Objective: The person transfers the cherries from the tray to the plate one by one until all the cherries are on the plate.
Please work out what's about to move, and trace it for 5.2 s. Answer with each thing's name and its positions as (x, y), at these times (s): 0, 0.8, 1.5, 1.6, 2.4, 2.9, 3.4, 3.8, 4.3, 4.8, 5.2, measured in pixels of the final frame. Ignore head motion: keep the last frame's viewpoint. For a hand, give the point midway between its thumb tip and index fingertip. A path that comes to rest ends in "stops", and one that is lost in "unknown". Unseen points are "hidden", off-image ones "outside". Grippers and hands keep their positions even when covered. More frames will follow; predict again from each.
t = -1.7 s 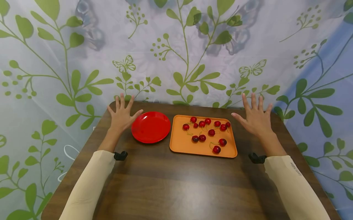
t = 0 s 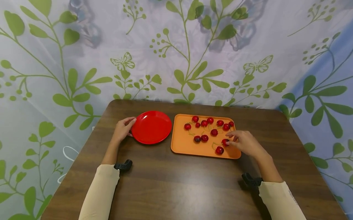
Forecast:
pair of cherries joined at the stems: (222, 147) (222, 146) (222, 147) (222, 147) (218, 142) (210, 140) (202, 137) (193, 136) (182, 133) (171, 128) (162, 125)
right hand: (229, 140) (223, 145) (222, 147) (222, 146) (220, 140) (212, 139) (205, 136) (198, 134) (187, 131) (175, 126) (165, 122)

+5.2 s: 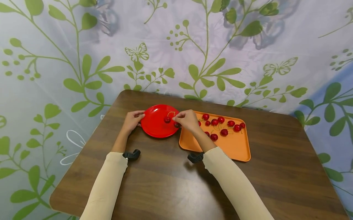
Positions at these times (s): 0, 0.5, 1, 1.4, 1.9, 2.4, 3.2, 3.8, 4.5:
pair of cherries joined at the stems: (172, 122) (164, 123) (160, 129) (159, 129) (160, 128) (161, 131) stops
right hand: (176, 120) (168, 121) (163, 127) (163, 128) (165, 127) (172, 124) (199, 128) (215, 131) (219, 135)

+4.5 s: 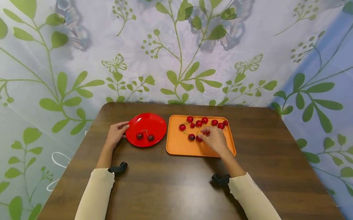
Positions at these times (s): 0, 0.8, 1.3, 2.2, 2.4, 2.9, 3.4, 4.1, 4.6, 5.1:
red cherry: (199, 138) (199, 138) (199, 139) (202, 138) (202, 137) (201, 135) (196, 135) (184, 134) (175, 132) (167, 129)
right hand: (202, 134) (202, 136) (201, 139) (204, 139) (204, 139) (202, 135) (198, 135) (184, 135) (176, 132) (167, 130)

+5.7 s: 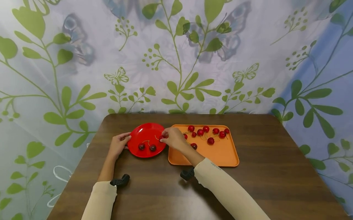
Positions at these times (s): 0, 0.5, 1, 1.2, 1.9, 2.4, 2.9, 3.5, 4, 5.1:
right hand: (163, 139) (160, 140) (159, 141) (159, 141) (159, 141) (161, 139) (165, 137) (179, 137) (189, 138) (195, 143)

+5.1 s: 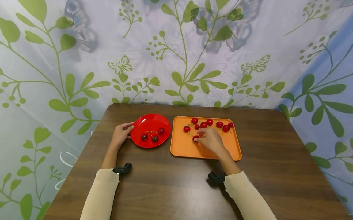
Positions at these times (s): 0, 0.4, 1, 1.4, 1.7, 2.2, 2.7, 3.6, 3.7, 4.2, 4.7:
dark red cherry: (195, 139) (195, 139) (195, 139) (198, 139) (198, 139) (199, 140) (199, 139) (193, 137) (190, 136) (179, 132) (171, 127)
right hand: (198, 137) (199, 138) (198, 140) (200, 141) (201, 142) (201, 141) (201, 140) (194, 138) (192, 137) (180, 133) (171, 128)

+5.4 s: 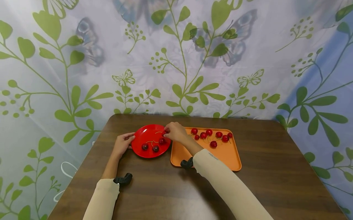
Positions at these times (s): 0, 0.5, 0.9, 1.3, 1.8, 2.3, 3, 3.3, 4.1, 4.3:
right hand: (166, 134) (166, 133) (165, 135) (164, 135) (166, 135) (172, 136) (189, 136) (200, 137) (215, 140) (216, 141)

